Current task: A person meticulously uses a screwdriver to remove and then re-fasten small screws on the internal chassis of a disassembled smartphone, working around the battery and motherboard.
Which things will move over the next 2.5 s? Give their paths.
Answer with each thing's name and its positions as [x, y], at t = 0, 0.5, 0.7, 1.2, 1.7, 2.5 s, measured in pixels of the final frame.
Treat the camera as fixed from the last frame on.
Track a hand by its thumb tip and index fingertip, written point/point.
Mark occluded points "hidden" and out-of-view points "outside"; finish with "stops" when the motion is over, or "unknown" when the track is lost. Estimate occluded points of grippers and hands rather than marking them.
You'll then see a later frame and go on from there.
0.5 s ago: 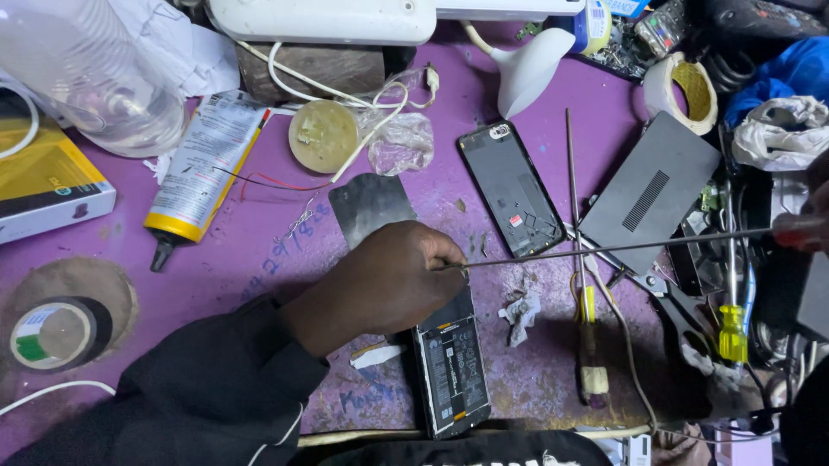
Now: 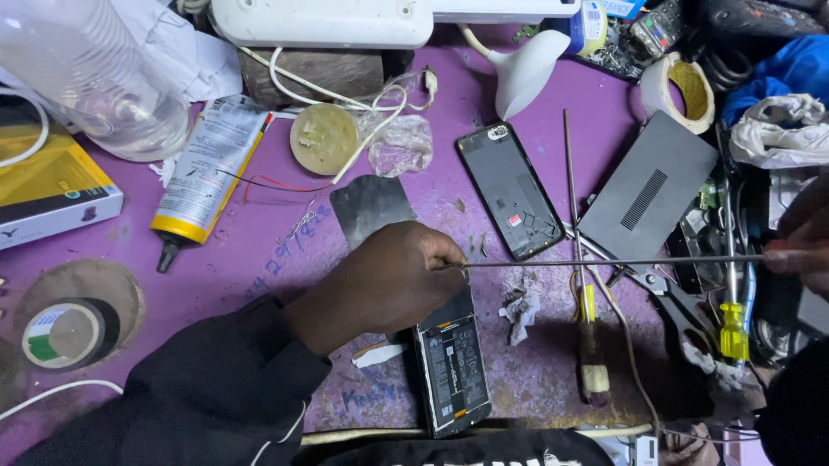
long red-handled screwdriver: hidden [678, 111] [610, 154] [585, 174] [580, 176] [582, 155]
opened smartphone with exposed battery: [451, 352] [447, 337] [454, 299] [411, 259] [421, 276] [427, 255]
left hand: [461, 278]/[467, 277] [458, 296]/[470, 259] [470, 255]/[464, 239] [437, 188]/[438, 168] [462, 217]/[419, 232] [451, 233]/[445, 187]

